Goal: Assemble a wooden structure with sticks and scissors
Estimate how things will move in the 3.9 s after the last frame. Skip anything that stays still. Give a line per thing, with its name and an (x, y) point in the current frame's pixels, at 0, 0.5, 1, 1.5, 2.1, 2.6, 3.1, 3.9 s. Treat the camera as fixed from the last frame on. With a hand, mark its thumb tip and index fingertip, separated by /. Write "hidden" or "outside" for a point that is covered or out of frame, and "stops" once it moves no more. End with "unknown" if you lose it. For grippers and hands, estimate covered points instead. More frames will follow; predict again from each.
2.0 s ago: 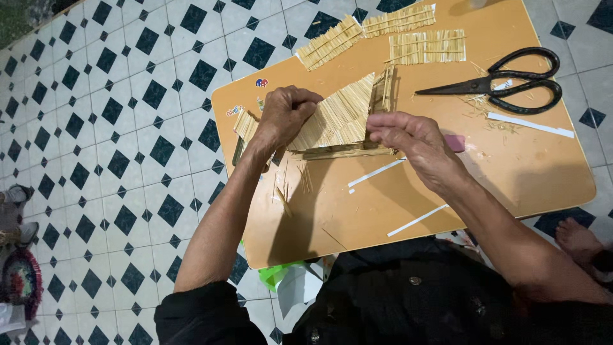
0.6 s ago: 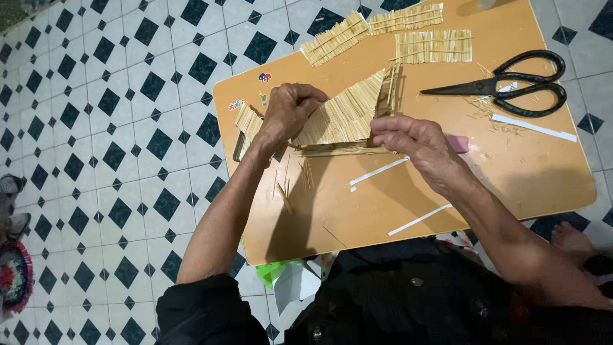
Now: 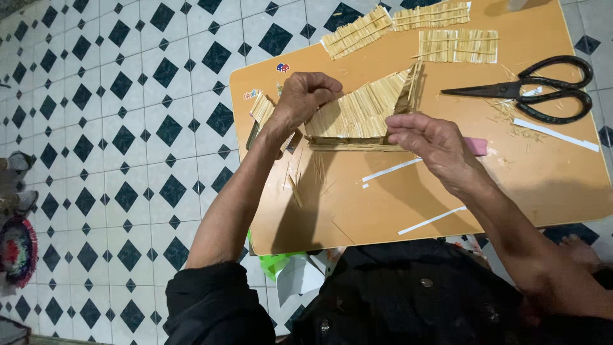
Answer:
tapered roof panel of thin wooden sticks: (360, 110) (358, 112) (359, 113) (357, 114) (357, 114) (356, 114) (359, 111) (349, 117)
left hand: (331, 93)/(340, 87) (326, 96)/(337, 91) (315, 149)/(322, 96) (327, 149)/(319, 108) (313, 157)/(305, 109) (316, 147)/(306, 118) (315, 138)/(308, 120) (308, 154)/(296, 133)
right hand: (399, 137)/(390, 119) (395, 138)/(385, 120) (396, 139)/(387, 120) (395, 139)/(388, 119) (395, 140)/(387, 122) (395, 141)/(388, 122) (422, 81)/(401, 73) (378, 103)/(376, 85)

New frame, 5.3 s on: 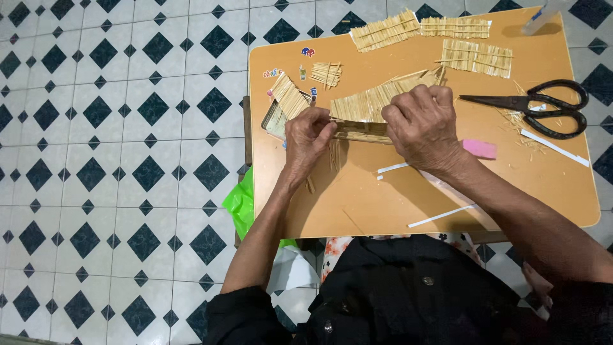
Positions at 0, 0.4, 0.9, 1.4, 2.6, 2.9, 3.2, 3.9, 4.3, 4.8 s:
tapered roof panel of thin wooden sticks: (380, 101) (380, 101) (382, 102) (383, 102) (418, 58) (425, 54) (406, 73) (390, 81) (386, 94) (386, 101)
left hand: (335, 124)/(331, 118) (337, 125)/(331, 116) (327, 100)/(328, 110) (333, 94)/(333, 109) (379, 39)/(374, 53) (376, 35)/(369, 49) (347, 46)/(337, 57) (330, 83)/(327, 74) (334, 97)/(331, 88) (333, 108)/(332, 98)
right hand: (394, 110)/(393, 117) (398, 115)/(390, 116) (393, 131)/(395, 119) (396, 130)/(396, 117) (466, 71)/(467, 55) (486, 23)/(456, 28) (441, 36)/(422, 49) (411, 49)/(401, 50) (405, 62)/(398, 63) (403, 69)/(394, 71)

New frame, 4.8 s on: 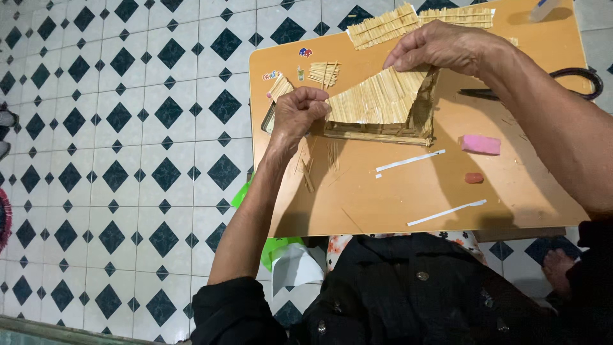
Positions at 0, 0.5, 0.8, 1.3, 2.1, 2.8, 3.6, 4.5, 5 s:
tapered roof panel of thin wooden sticks: (380, 99) (382, 97) (385, 98) (383, 95) (383, 96) (384, 97) (376, 100) (367, 100) (357, 104)
left hand: (327, 107)/(327, 98) (327, 103)/(327, 94) (328, 104)/(329, 96) (332, 103)/(330, 97) (330, 105)/(330, 95) (332, 105)/(332, 99) (330, 109)/(329, 100) (338, 111)/(333, 105) (316, 111)/(326, 106)
right hand: (395, 65)/(388, 68) (396, 61)/(391, 67) (398, 60)/(394, 68) (407, 57)/(403, 61) (415, 63)/(410, 55) (419, 62)/(413, 58) (376, 129)/(371, 94) (354, 135)/(346, 99) (343, 131)/(338, 106)

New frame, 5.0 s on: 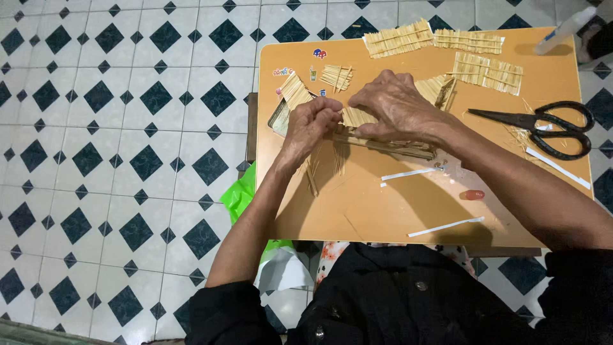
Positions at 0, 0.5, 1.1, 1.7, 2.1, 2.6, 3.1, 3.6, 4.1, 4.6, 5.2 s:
tapered roof panel of thin wooden sticks: (375, 110) (380, 111) (399, 109) (399, 109) (398, 109) (407, 109) (407, 107) stops
left hand: (332, 112)/(343, 108) (351, 128)/(345, 116) (347, 125)/(351, 120) (350, 122)/(350, 121) (350, 122)/(352, 122) (349, 126)/(351, 121) (350, 125)/(352, 121) (348, 126)/(350, 118) (367, 145)/(361, 136) (375, 125)/(377, 133) (377, 122)/(376, 134)
right hand: (358, 135)/(354, 110) (358, 134)/(354, 110) (401, 87)/(395, 76) (425, 88)/(414, 89) (424, 87)/(413, 88) (440, 129)/(438, 117) (415, 141)/(423, 132) (418, 140)/(423, 131) (418, 142)/(428, 124) (420, 140)/(427, 120) (422, 134)/(423, 123)

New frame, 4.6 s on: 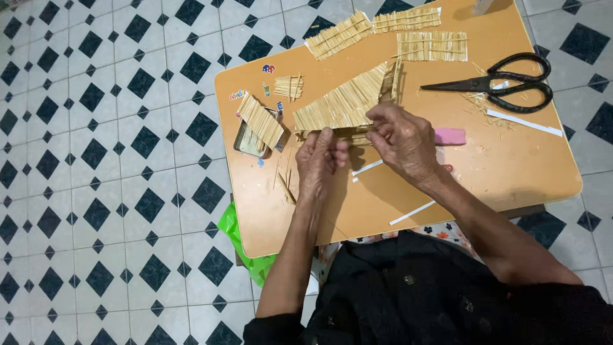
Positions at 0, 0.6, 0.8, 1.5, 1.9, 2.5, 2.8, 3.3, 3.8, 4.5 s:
tapered roof panel of thin wooden sticks: (347, 103) (346, 103) (346, 102) (346, 100) (346, 99) (345, 99) (345, 101) (334, 103) (348, 92) (347, 94)
left hand: (326, 129)/(332, 136) (326, 125)/(330, 137) (331, 128)/(332, 136) (360, 147)/(362, 135) (366, 133)/(363, 125) (368, 129)/(368, 129) (367, 130)/(368, 133) (365, 137)/(362, 139) (359, 148)/(362, 150) (359, 138)/(362, 139)
right hand: (370, 134)/(369, 114) (370, 127)/(367, 117) (371, 127)/(368, 117) (376, 127)/(372, 112) (380, 125)/(374, 110) (380, 116)/(370, 108) (377, 118)/(369, 110) (337, 109)/(328, 93) (312, 138)/(297, 116) (312, 120)/(305, 106)

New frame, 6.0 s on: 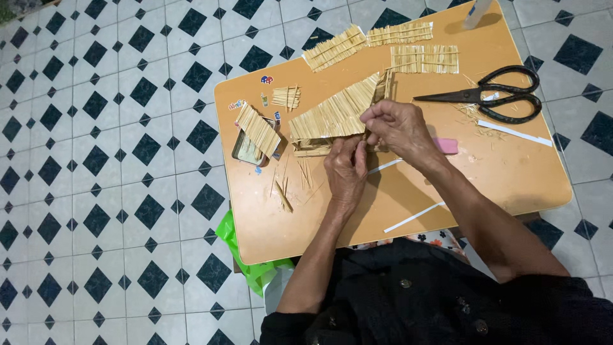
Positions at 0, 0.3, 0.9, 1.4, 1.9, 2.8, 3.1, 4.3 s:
left hand: (361, 142)/(362, 139) (359, 141)/(361, 140) (360, 139)/(361, 140) (360, 142)/(361, 140) (357, 149)/(357, 142) (331, 137)/(339, 143) (331, 140)/(339, 144) (370, 140)/(339, 112)
right hand: (369, 125)/(364, 121) (371, 126)/(364, 120) (370, 131)/(363, 123) (369, 142)/(369, 125) (368, 141)/(362, 134) (371, 141)/(363, 136) (370, 142)/(363, 138) (374, 132)/(368, 129)

